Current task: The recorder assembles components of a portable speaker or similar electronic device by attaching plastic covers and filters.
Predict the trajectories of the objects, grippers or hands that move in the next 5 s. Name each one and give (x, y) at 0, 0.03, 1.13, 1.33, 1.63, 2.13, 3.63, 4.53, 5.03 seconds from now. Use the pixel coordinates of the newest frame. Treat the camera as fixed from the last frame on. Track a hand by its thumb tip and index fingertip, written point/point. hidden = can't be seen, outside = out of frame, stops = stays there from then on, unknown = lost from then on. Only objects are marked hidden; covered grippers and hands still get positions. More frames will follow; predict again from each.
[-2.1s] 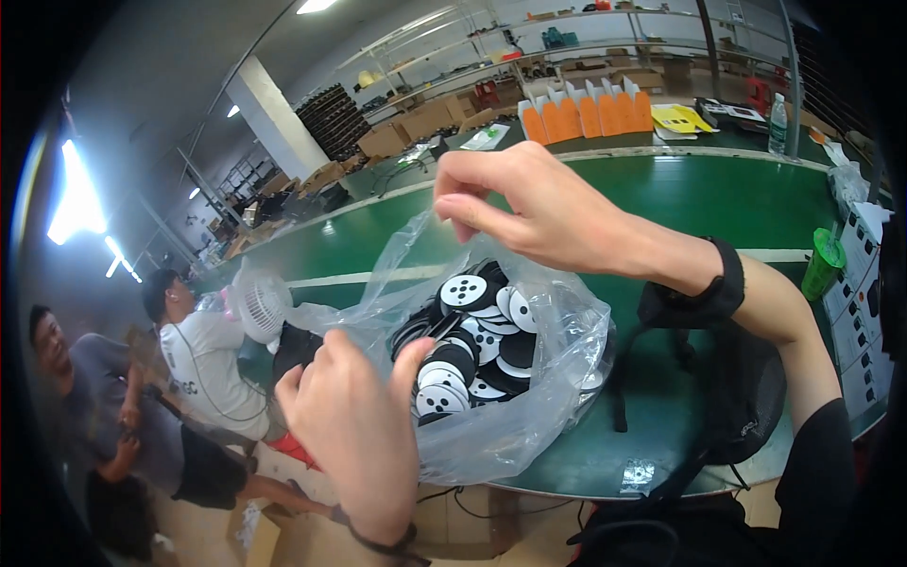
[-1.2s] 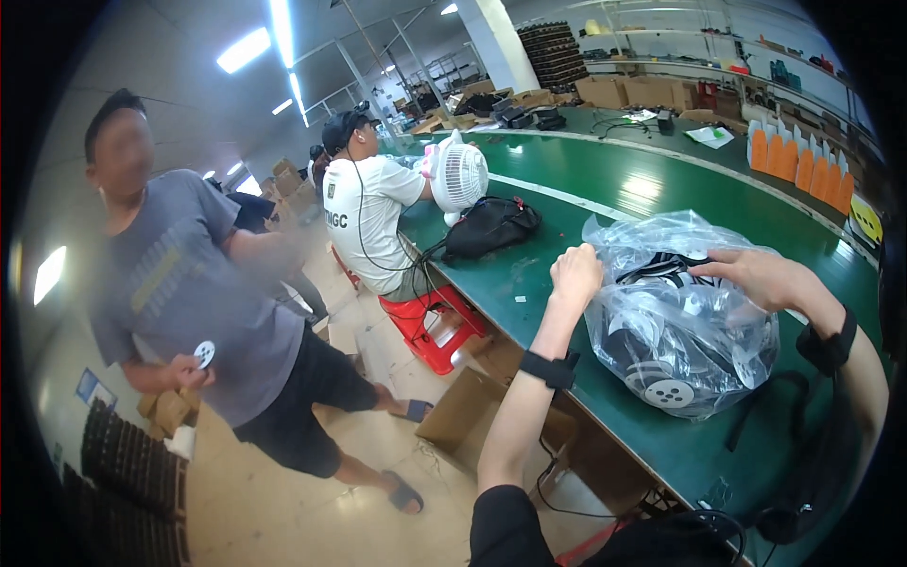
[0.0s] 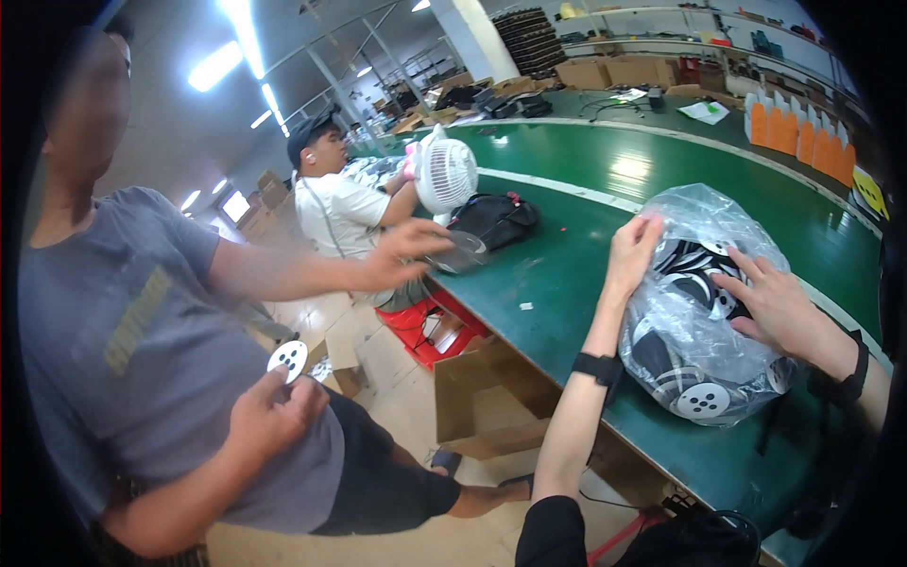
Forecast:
clear plastic bag of black and white discs: (701, 309) (703, 308) (721, 322) (720, 318) (710, 314) (696, 310) (717, 290) stops
black round adhesive pad: hidden hidden hidden hidden hidden (758, 338) (773, 361) (741, 376) (738, 382)
white round backing paper with holes: hidden hidden hidden hidden hidden (752, 349) (777, 358) hidden hidden
left hand: (657, 217)/(657, 220) (655, 220)/(655, 225) (682, 357)/(657, 303) (682, 350)/(667, 313) (599, 332)/(591, 317) (508, 277)/(509, 288) (763, 408)/(770, 331) (746, 429)/(754, 349) (748, 429)/(755, 354)
right hand: (741, 330)/(725, 279) (741, 331)/(727, 280) (798, 317)/(793, 293) (788, 314)/(783, 294) (795, 331)/(783, 300) (794, 326)/(795, 313) (767, 413)/(782, 389) (744, 419)/(753, 405) (743, 428)/(754, 410)

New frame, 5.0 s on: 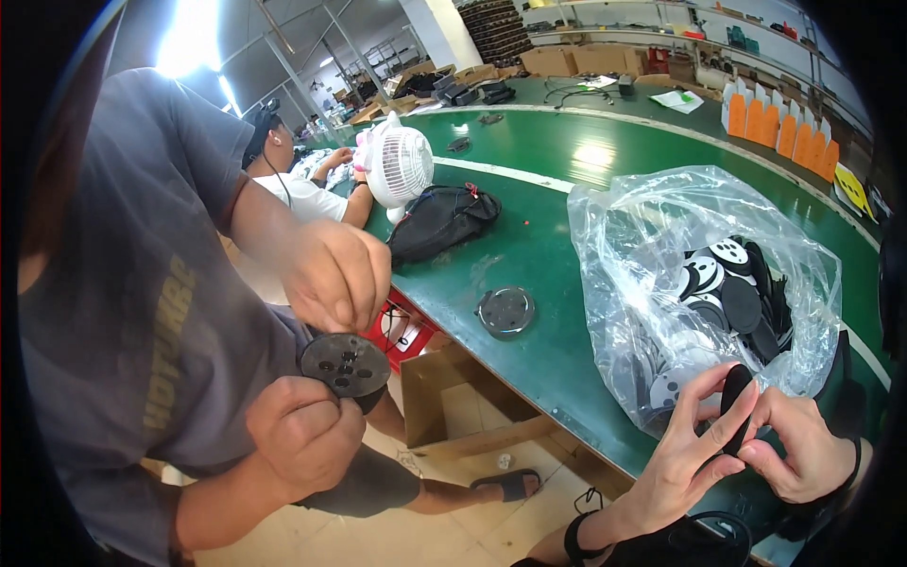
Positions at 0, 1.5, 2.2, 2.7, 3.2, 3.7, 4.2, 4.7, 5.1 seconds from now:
black round adhesive pad: (735, 408) (747, 411) (747, 420) (747, 419) (738, 409) (735, 416) (754, 413) (758, 408) (763, 409)
left hand: (744, 456)/(759, 382) (758, 460)/(771, 387) (752, 470)/(767, 401) (761, 471)/(770, 403) (646, 432)/(645, 353) (452, 368)/(444, 292) (533, 381)/(525, 295) (766, 451)/(775, 390) (765, 449)/(779, 391)
right hand: (740, 458)/(752, 438) (755, 454)/(761, 447) (749, 470)/(764, 452) (747, 476)/(766, 453) (749, 461)/(768, 439) (752, 464)/(771, 442) (746, 468)/(765, 447) (755, 461)/(767, 449) (771, 457)/(779, 451)

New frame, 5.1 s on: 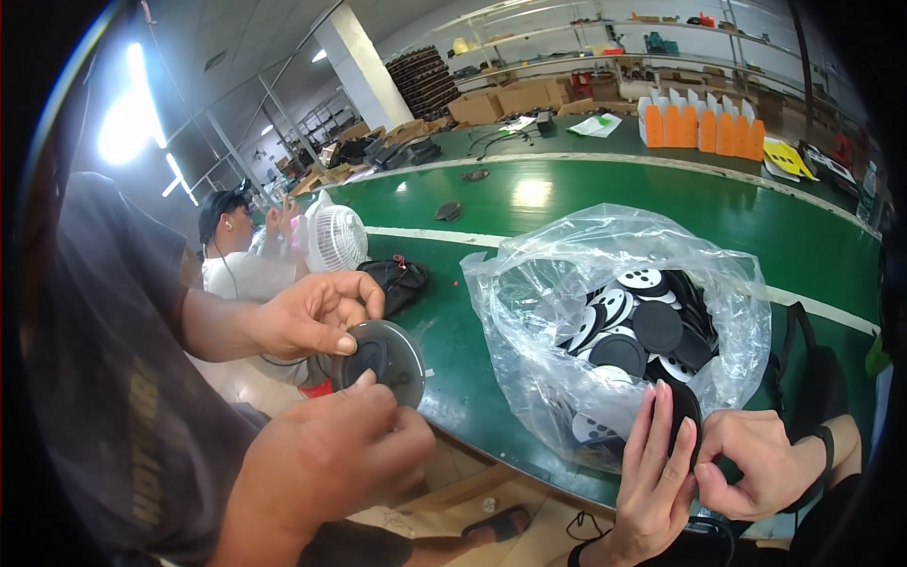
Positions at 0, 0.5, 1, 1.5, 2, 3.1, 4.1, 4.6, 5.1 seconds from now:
black round adhesive pad: (683, 425) (724, 435) (733, 434) (743, 443) hidden hidden (878, 371) (867, 361) (870, 355)
white round backing paper with holes: hidden hidden hidden (761, 420) hidden hidden hidden (868, 356) (871, 349)
left hand: (700, 459)/(694, 407) (722, 479)/(738, 417) (736, 483)/(744, 421) (672, 493)/(673, 450) unknown
right hand: (703, 467)/(710, 460) (729, 484)/(741, 477) (734, 491)/(746, 479) (778, 489)/(783, 485) unknown

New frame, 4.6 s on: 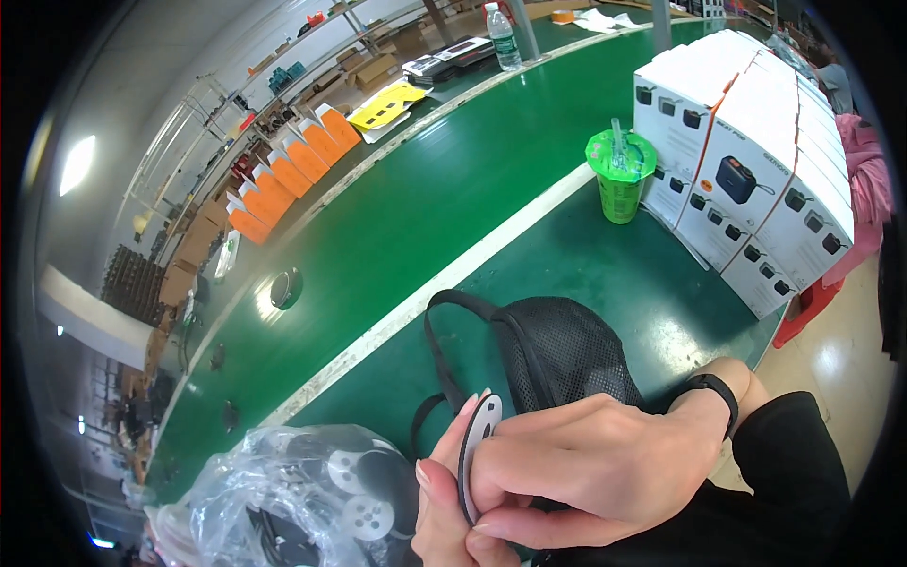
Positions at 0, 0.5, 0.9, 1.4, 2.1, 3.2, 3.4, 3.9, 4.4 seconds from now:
black round adhesive pad: (476, 456) (474, 445) (470, 443) (466, 443) (460, 435) (513, 534) outside outside outside
white round backing paper with holes: (483, 432) (480, 422) (476, 422) (472, 422) (464, 431) (525, 531) outside outside hidden
left hand: (473, 526)/(396, 451) (475, 516)/(409, 428) (487, 500)/(451, 419) (487, 499)/(449, 418) (488, 497)/(438, 421) (497, 534)/(500, 524) outside outside outside
right hand: (494, 527)/(506, 510) (498, 501)/(518, 487) (501, 498)/(530, 488) (503, 510)/(525, 512) (502, 485)/(514, 480) outside/(566, 535) outside outside (396, 564)/(396, 560)

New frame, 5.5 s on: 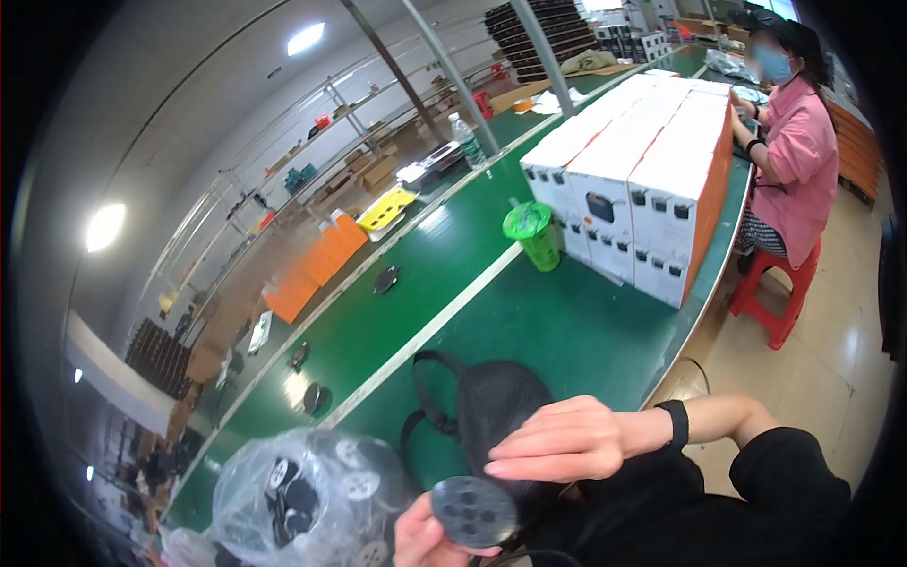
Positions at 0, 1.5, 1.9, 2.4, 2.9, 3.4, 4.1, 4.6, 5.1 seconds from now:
black round adhesive pad: (473, 510) (609, 288) (604, 293) (560, 400) (622, 443) (666, 342) (591, 298) (779, 295) (791, 304)
smoky translucent round plastic cover: (316, 398) (316, 398) (316, 398) (316, 398) (316, 398) (362, 360) (408, 267) (639, 341) (671, 319)
left hand: (433, 528)/(450, 486) (449, 330)/(435, 334) (380, 295)/(388, 321) (467, 351)/(476, 336) (195, 250)/(201, 241) (362, 378)/(353, 344) (391, 261)/(417, 239) (676, 298)/(679, 254) (688, 253)/(702, 233)
right hand: (531, 468)/(498, 458) (606, 261)/(609, 272) (592, 266)/(600, 291) (558, 411)/(552, 419) (618, 438)/(606, 449) (650, 321)/(651, 348) (608, 292)/(612, 298) (782, 288)/(774, 297) (803, 298)/(813, 288)

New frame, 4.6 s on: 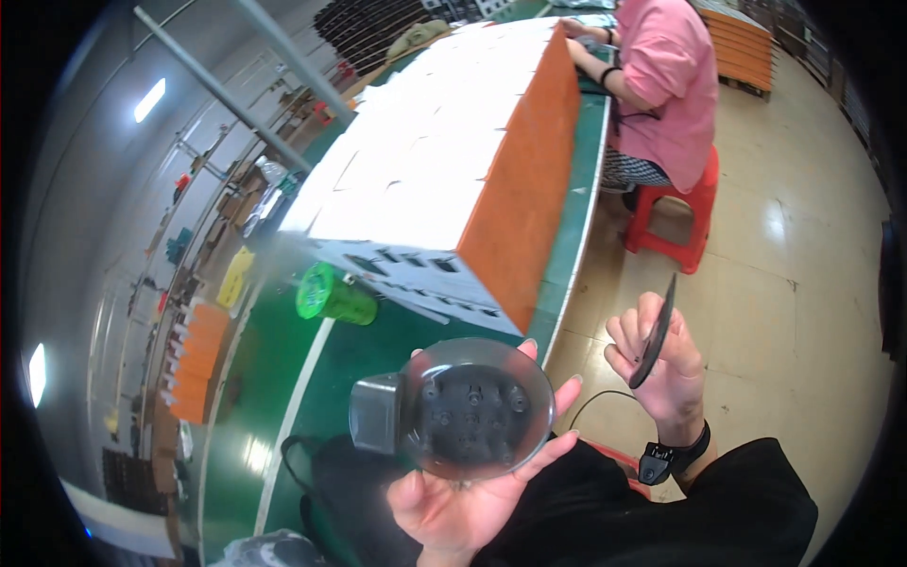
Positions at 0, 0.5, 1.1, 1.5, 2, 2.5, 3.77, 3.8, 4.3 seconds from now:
black round adhesive pad: (655, 335) (682, 328) (679, 322) (710, 303) (718, 270) (690, 241) (708, 238) (708, 236) (712, 229)
smoky translucent round plastic cover: (468, 408) (535, 328) (581, 297) (584, 310) (601, 283) (606, 259) (653, 243) stops
left hand: (397, 478)/(445, 346) (460, 337)/(504, 266) (557, 309)/(545, 256) (533, 300)/(561, 246) (605, 293)/(594, 254) (643, 294)/(637, 243) (661, 235)/(663, 221) (661, 235)/(663, 221) (650, 227)/(637, 204)
right hand: (659, 328)/(647, 334) (704, 305)/(721, 298) (718, 323)/(717, 334) (714, 290)/(739, 276) (732, 256)/(735, 237) (705, 253)/(702, 238) (727, 249)/(720, 243) (725, 247)/(718, 242) (726, 234)/(724, 214)

